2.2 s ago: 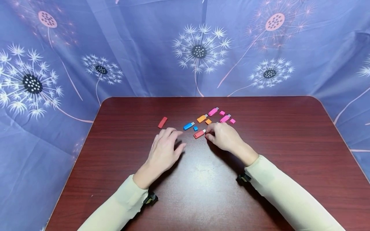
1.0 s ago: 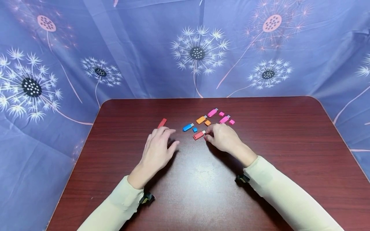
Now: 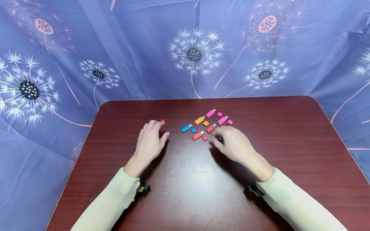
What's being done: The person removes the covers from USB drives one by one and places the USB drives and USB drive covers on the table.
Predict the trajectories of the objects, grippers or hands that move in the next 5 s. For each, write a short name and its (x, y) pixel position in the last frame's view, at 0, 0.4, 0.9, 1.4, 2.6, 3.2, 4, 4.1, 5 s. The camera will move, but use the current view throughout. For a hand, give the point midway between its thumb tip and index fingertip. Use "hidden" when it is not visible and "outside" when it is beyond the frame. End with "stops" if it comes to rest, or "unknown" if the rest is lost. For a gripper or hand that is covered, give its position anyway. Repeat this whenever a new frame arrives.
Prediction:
red USB drive: (160, 125) (160, 125) (161, 124) (162, 124) (162, 126) (170, 130) (183, 139) (184, 140) (195, 151)
red USB drive cover: (163, 121) (163, 121) (164, 122) (165, 122) (166, 124) (175, 128) (188, 137) (189, 139) (202, 150)
left hand: (168, 128) (164, 125) (162, 124) (162, 126) (164, 127) (173, 131) (186, 140) (187, 141) (199, 151)
right hand: (214, 138) (219, 141) (224, 145) (226, 147) (225, 147) (222, 146) (214, 146) (213, 146) (202, 151)

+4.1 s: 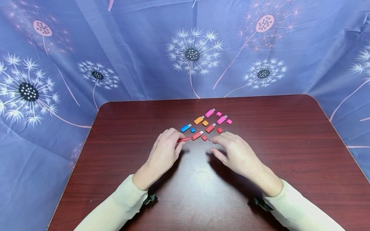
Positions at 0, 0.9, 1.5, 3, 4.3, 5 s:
red USB drive: (183, 140) (194, 150) (196, 153) (198, 159) stops
red USB drive cover: (188, 139) (201, 149) (203, 152) (204, 159) stops
left hand: (186, 141) (199, 151) (200, 154) (203, 160) stops
right hand: (212, 146) (201, 151) (202, 155) (203, 161) stops

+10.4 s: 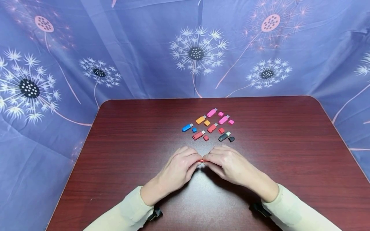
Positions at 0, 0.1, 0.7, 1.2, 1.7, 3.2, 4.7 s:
red USB drive: (200, 160) (200, 161) (200, 160) (200, 159) (200, 159) (199, 157) (203, 146)
red USB drive cover: (205, 160) (205, 161) (205, 160) (205, 159) (206, 159) (214, 158) (225, 154)
left hand: (205, 162) (205, 162) (204, 161) (204, 160) (204, 161) (202, 158) (205, 146)
right hand: (205, 164) (205, 164) (205, 163) (206, 162) (207, 162) (214, 161) (226, 157)

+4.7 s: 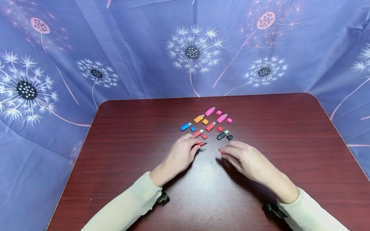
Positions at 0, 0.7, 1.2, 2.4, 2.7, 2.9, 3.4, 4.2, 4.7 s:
red USB drive: (201, 144) (208, 143) stops
red USB drive cover: (223, 153) (228, 153) (230, 152) (225, 147) (223, 147) (220, 146) (216, 145) hidden hidden
left hand: (203, 145) (209, 144) (211, 143) (212, 142) (207, 141) (204, 140) (194, 138) (179, 139) (175, 139)
right hand: (224, 156) (230, 155) (232, 155) (226, 149) (224, 148) (222, 147) (218, 145) (216, 144) (215, 144)

